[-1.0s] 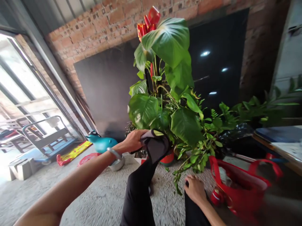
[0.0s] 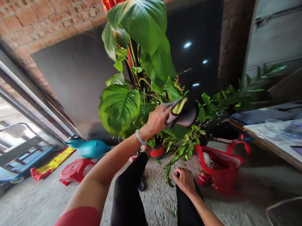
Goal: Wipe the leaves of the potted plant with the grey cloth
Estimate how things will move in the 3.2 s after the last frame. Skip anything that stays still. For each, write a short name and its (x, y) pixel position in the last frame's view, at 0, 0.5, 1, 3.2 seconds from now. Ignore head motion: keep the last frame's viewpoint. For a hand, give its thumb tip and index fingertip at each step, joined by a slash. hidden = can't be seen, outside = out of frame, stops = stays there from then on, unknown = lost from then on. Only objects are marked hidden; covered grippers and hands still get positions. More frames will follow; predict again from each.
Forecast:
grey and yellow cloth: (182, 113) (187, 106) (183, 73) (168, 169)
left hand: (164, 120)/(171, 109) (165, 113)/(170, 98) (163, 94)/(160, 81) (150, 160)/(158, 151)
right hand: (176, 174)/(174, 175) (185, 134)/(181, 138) (182, 130)/(181, 129) (180, 136)/(180, 131)

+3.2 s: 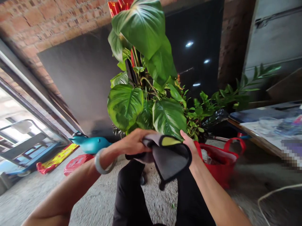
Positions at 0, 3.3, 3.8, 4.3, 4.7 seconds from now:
grey and yellow cloth: (166, 156) (131, 120) (119, 135) (122, 128) (129, 111)
left hand: (151, 148)/(158, 141) (123, 132)/(120, 132) (113, 140)/(113, 135) (129, 138)/(126, 137) (120, 121)/(118, 117)
right hand: (178, 129)/(178, 126) (146, 122)/(146, 122) (143, 134)/(145, 134) (147, 133)/(149, 131) (153, 132)/(155, 131)

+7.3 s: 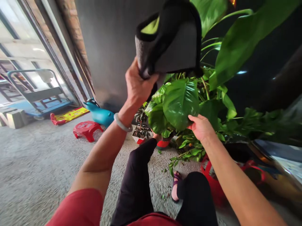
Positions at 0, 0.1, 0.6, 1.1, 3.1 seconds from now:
grey and yellow cloth: (169, 43) (176, 57) (173, 56) hidden (159, 164)
left hand: (154, 82)/(151, 74) (159, 90)/(157, 84) (158, 87)/(155, 83) unknown
right hand: (186, 115)/(190, 114) (185, 116)/(188, 115) (185, 119)/(187, 119) (183, 130)/(183, 126) (170, 136)/(173, 137)

